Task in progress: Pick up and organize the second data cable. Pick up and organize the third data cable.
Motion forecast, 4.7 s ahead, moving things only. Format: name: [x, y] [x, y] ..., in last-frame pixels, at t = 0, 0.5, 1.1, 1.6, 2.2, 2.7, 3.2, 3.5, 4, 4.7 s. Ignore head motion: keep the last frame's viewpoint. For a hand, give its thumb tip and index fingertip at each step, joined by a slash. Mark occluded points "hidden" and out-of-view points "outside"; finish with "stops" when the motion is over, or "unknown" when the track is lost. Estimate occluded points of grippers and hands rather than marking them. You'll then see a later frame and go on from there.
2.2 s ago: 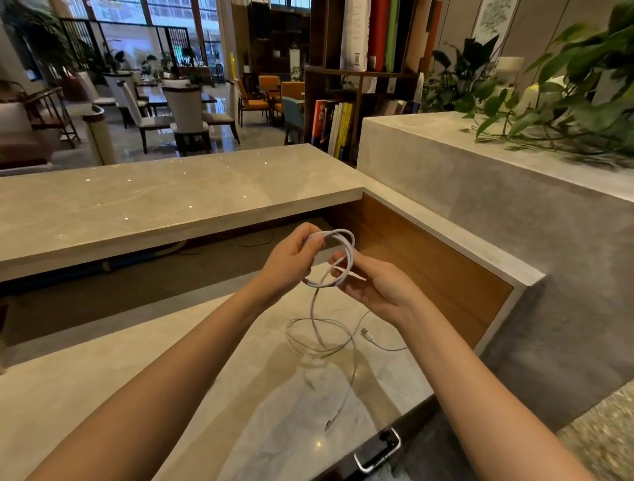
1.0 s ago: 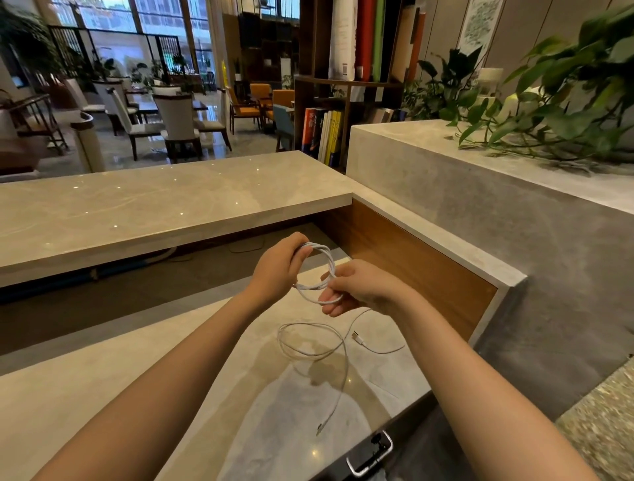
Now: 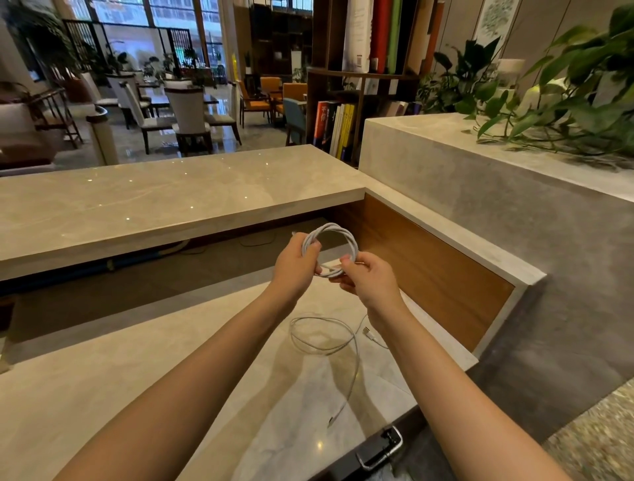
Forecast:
white data cable: [330, 250] [333, 258] [339, 254] [266, 292] [192, 373] [203, 371] stops
white data cable: [333, 340] [333, 340] [333, 340] [333, 340] [333, 340] [333, 340] [351, 327] [367, 325] [392, 319] [414, 178]
left hand: [315, 240]/[320, 243] [322, 247]/[335, 248] [315, 245]/[327, 247] [249, 292]/[255, 288] [175, 373]/[176, 370] [199, 335]/[190, 329] [340, 353]/[343, 341] [359, 335]/[368, 321] [407, 238]/[403, 256] [354, 87]/[368, 84]
right hand: [344, 257]/[337, 259] [344, 264]/[337, 267] [352, 259]/[342, 262] [287, 291]/[284, 286] [213, 370]/[210, 369] [251, 345]/[248, 339] [391, 363]/[384, 357] [382, 334]/[380, 337] [404, 236]/[399, 236] [410, 209]/[393, 221]

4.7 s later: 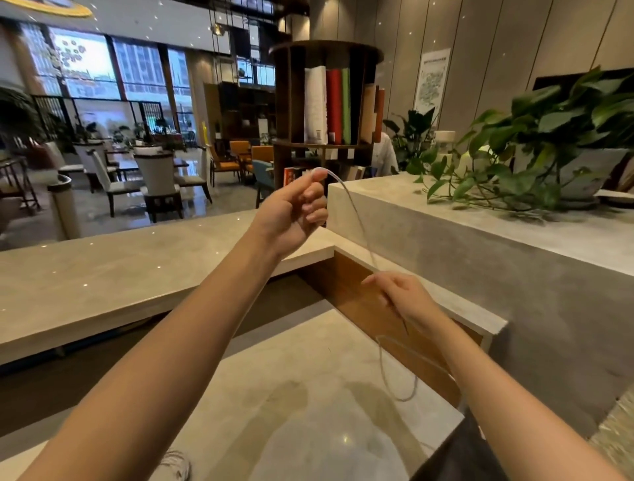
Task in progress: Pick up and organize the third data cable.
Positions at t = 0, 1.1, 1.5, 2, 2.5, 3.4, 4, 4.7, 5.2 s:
white data cable: [371, 258] [281, 304] [278, 276] [286, 307] [297, 332] [279, 329] [289, 344] [294, 342] [296, 344]
left hand: [312, 175]/[324, 173] [266, 284]/[278, 286] [227, 244]/[249, 235] [291, 278]/[304, 273] [292, 301]/[304, 313] [268, 305]/[270, 307] [282, 312]/[294, 323] [286, 326]/[282, 312] [288, 322]/[284, 309]
right hand: [375, 273]/[361, 285] [314, 289]/[309, 308] [334, 328]/[329, 349] [283, 340]/[287, 348] [318, 306]/[314, 299] [325, 324]/[325, 301] [303, 318]/[301, 330] [306, 311]/[302, 322] [306, 318]/[301, 325]

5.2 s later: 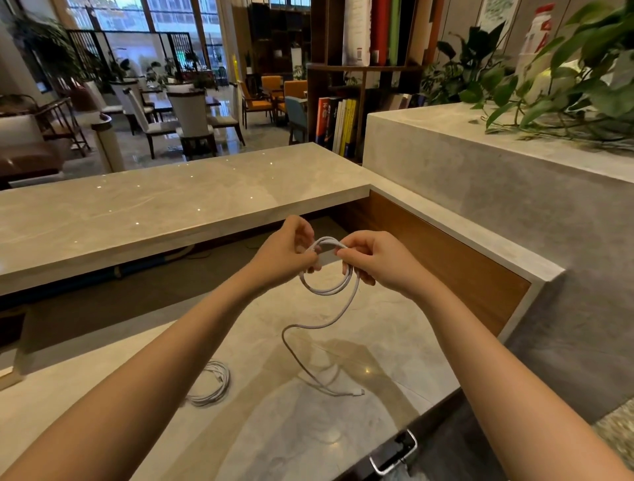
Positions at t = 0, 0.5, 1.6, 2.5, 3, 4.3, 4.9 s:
white data cable: [328, 270] [324, 270] [329, 255] [316, 252] [294, 245] [332, 259] [335, 277]
left hand: [320, 253]/[316, 240] [316, 241]/[325, 252] [305, 237]/[316, 244] [296, 226]/[305, 234] [272, 225]/[286, 230] [304, 239]/[314, 241] [322, 261]/[332, 261]
right hand: [338, 249]/[333, 256] [337, 243]/[331, 254] [329, 257]/[317, 261] [339, 276]/[332, 286] [357, 269]/[344, 282] [328, 264]/[327, 253] [346, 279]/[339, 283]

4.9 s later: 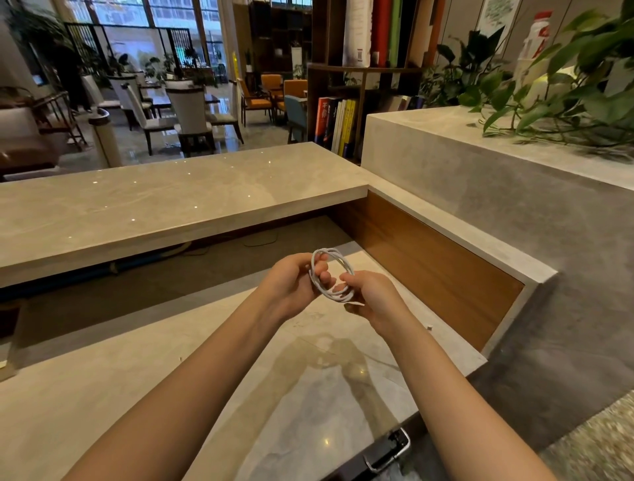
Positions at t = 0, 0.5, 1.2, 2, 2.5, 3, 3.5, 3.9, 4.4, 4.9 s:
white data cable: [332, 275] [325, 288] [318, 291] [318, 265] [320, 265] [310, 264] [305, 261] [316, 262] [323, 264] [325, 283]
left hand: [319, 258]/[330, 259] [313, 243]/[325, 267] [312, 264]/[316, 280] [304, 231]/[312, 251] [311, 239]/[316, 251] [303, 236]/[302, 236] [295, 233]/[313, 237] [296, 239]/[312, 240] [311, 244]/[316, 245] [325, 272]/[328, 270]
right hand: [343, 277]/[336, 281] [326, 253]/[325, 252] [322, 241]/[321, 245] [328, 252]/[320, 264] [306, 264]/[306, 262] [326, 273]/[329, 272] [340, 269]/[345, 286] [314, 274]/[312, 262] [332, 260]/[324, 258] [337, 278]/[335, 269]

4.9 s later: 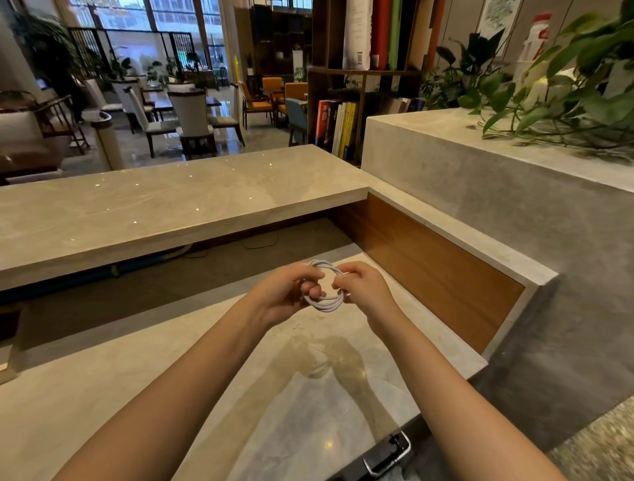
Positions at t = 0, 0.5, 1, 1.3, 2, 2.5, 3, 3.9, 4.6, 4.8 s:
white data cable: [212, 385] [212, 385] [212, 385] [212, 385] [212, 385] [212, 385] [212, 385] [207, 389] [220, 376] [244, 351]
white data cable: [325, 286] [323, 284] [314, 290] [313, 283] [316, 293] [319, 293] [222, 336] [207, 382] [219, 369] [243, 346]
coiled white data cable: [212, 390] [212, 390] [212, 390] [212, 390] [212, 390] [212, 390] [212, 390] [209, 393] [221, 379] [245, 354]
left hand: [324, 275]/[327, 273] [319, 270]/[331, 283] [315, 273]/[318, 284] [310, 268]/[317, 263] [303, 268]/[315, 286] [307, 266]/[318, 285] [201, 325]/[213, 329] [190, 367]/[191, 349] [207, 343]/[212, 330] [228, 321]/[237, 310]
right hand: [337, 280]/[335, 272] [339, 272]/[338, 262] [322, 286]/[317, 280] [327, 275]/[320, 288] [330, 279]/[321, 287] [323, 273]/[317, 275] [229, 319]/[229, 324] [211, 369]/[221, 373] [224, 359]/[227, 356] [249, 336]/[251, 332]

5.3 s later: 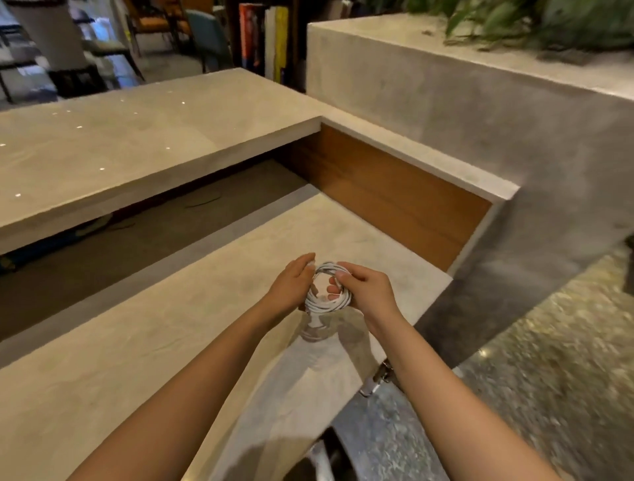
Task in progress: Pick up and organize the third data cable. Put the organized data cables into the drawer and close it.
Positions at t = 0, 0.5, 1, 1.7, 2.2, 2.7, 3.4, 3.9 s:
white data cable: [328, 290] [385, 335] [362, 354] [368, 359] [369, 359] [401, 392] [412, 440] [412, 440]
white data cable: [328, 286] [384, 330] [358, 351] [365, 356] [366, 356] [400, 389] [412, 438] [412, 438]
coiled white data cable: [328, 293] [385, 338] [362, 356] [369, 361] [369, 361] [402, 394] [411, 441] [411, 441]
wooden drawer with metal handle: [376, 379] [376, 379] [376, 379] [388, 380] [414, 401] [433, 413] [427, 409] [404, 391]
left hand: [312, 259]/[313, 250] [369, 306]/[369, 300] [338, 337]/[340, 330] [348, 340]/[347, 330] [349, 340]/[347, 330] [386, 366]/[383, 354] [441, 466]/[421, 425] [416, 457]/[406, 410]
right hand: [336, 275]/[332, 266] [390, 315]/[384, 304] [400, 372]/[394, 380] [406, 395]/[396, 392] [462, 396]/[461, 383] [454, 467]/[434, 421] outside/[443, 430] [436, 438]/[427, 430]

